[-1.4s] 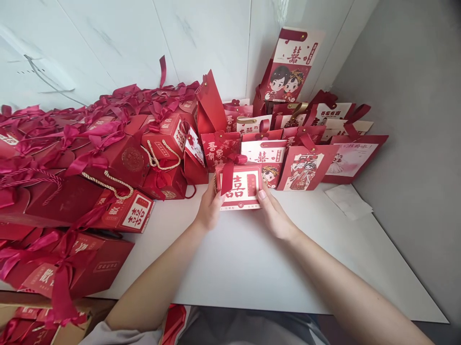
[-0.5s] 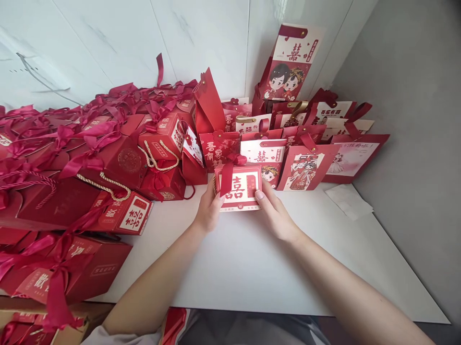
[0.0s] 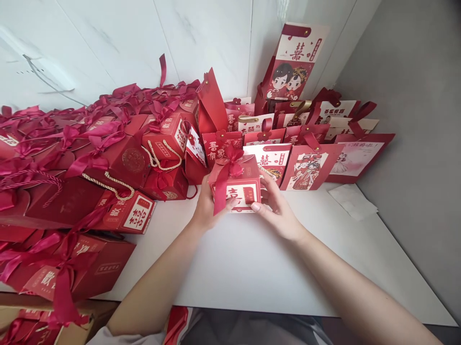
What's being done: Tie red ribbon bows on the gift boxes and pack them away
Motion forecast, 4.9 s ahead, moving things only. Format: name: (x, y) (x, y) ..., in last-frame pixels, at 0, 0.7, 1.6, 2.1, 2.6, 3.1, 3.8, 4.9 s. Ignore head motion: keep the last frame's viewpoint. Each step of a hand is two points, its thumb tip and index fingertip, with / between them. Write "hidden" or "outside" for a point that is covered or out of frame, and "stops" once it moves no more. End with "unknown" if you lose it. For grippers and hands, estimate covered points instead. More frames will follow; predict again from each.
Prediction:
red gift box with white double-happiness label and gold rope handles: (237, 184) (218, 178) (236, 185) (235, 185) (235, 184) (234, 183) (220, 179) (215, 179)
right hand: (252, 203)/(255, 168) (241, 237)/(234, 202) (247, 204)/(264, 164) (248, 202)/(263, 165) (250, 200)/(264, 165) (250, 203)/(260, 167) (248, 205)/(255, 173) (248, 206)/(251, 178)

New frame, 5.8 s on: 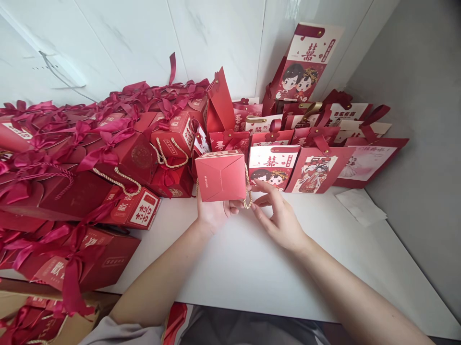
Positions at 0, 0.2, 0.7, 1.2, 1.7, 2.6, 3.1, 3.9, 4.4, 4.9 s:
red gift box with white double-happiness label and gold rope handles: (221, 177) (221, 177) (236, 185) (247, 188) (249, 187) (243, 187) (242, 188) (239, 190) stops
left hand: (211, 177)/(240, 179) (211, 177)/(241, 179) (212, 178)/(218, 173) (219, 180)/(227, 175) (199, 174)/(234, 174) (219, 183)/(239, 178) (217, 183)/(236, 179) (218, 184)/(232, 178) (219, 182)/(235, 179) (214, 181)/(236, 180)
right hand: (254, 207)/(254, 182) (253, 206)/(254, 183) (270, 200)/(262, 182) (257, 212)/(257, 177) (254, 213)/(268, 170) (249, 213)/(263, 171) (249, 214)/(261, 172) (247, 216)/(258, 172) (247, 217)/(259, 172) (251, 215)/(259, 174)

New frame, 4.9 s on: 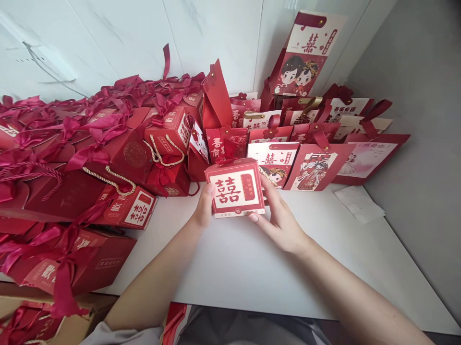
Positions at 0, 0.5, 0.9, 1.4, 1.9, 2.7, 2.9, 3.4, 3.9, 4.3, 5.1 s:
red gift box with white double-happiness label and gold rope handles: (235, 189) (245, 176) (236, 181) (229, 184) (239, 186) (235, 218) (236, 220) (244, 212) (244, 211) (239, 203) (238, 203)
right hand: (248, 215)/(256, 172) (254, 205)/(263, 174) (259, 207)/(256, 186) (269, 193)/(269, 195) (266, 190)/(264, 187) (269, 193)/(266, 184) (278, 189)/(273, 180) (280, 182)/(278, 175) (267, 192)/(269, 189) (312, 174)/(313, 171) (306, 170)/(308, 175)

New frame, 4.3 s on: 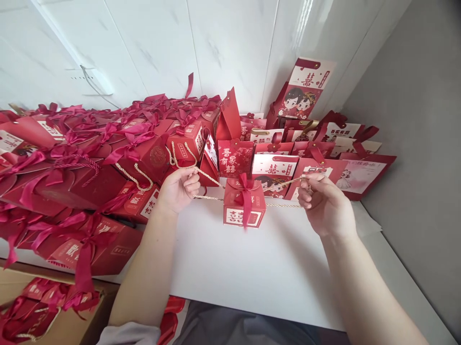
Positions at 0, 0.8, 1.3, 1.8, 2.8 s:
red gift box with white double-happiness label and gold rope handles: (244, 202) (243, 203) (247, 204) (247, 204) (216, 241)
left hand: (195, 171)/(191, 175) (210, 181)/(201, 183) (214, 174)/(210, 165) (218, 180)/(218, 169) (216, 282)/(225, 201)
right hand: (309, 181)/(311, 179) (305, 178)/(307, 183) (298, 185)/(289, 182) (283, 183)/(272, 185) (267, 198)/(264, 201)

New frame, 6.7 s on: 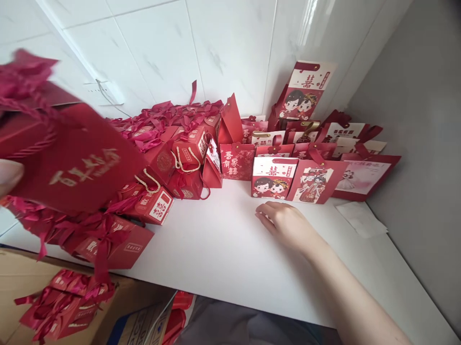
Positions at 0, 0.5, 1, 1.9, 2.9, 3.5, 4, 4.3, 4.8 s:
dark red gift box with gold lettering and red cord handles: (195, 199) (256, 205) (249, 210) (250, 216) (249, 216) (250, 214) (251, 215) (252, 212) (255, 212)
right hand: (261, 212)/(260, 216) (283, 187)/(272, 195) (277, 193)/(268, 202) (260, 216)/(264, 205) (252, 220)/(252, 207) (255, 214)/(253, 206) (251, 225)/(239, 220) (266, 202)/(263, 203) (269, 196)/(269, 199)

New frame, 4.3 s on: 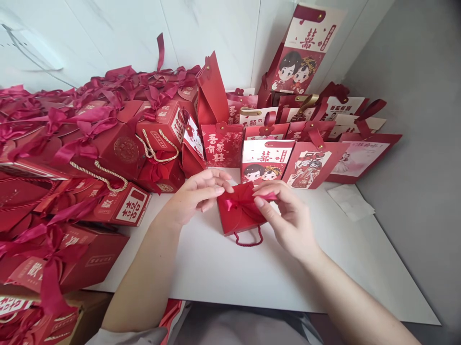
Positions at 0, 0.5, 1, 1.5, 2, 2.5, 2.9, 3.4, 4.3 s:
left hand: (226, 190)/(229, 183) (232, 206)/(234, 200) (230, 191)/(227, 203) (233, 213)/(231, 205) (227, 197)/(229, 198) (229, 193)/(221, 203) (232, 196)/(228, 198) (230, 197)/(228, 195) (224, 202)/(231, 201)
right hand: (258, 199)/(256, 200) (262, 190)/(261, 194) (261, 191)/(261, 195) (262, 191)/(262, 193) (263, 191)/(263, 193) (261, 193)/(262, 193) (260, 194)/(261, 193) (267, 214)/(264, 223) (254, 221)/(260, 224)

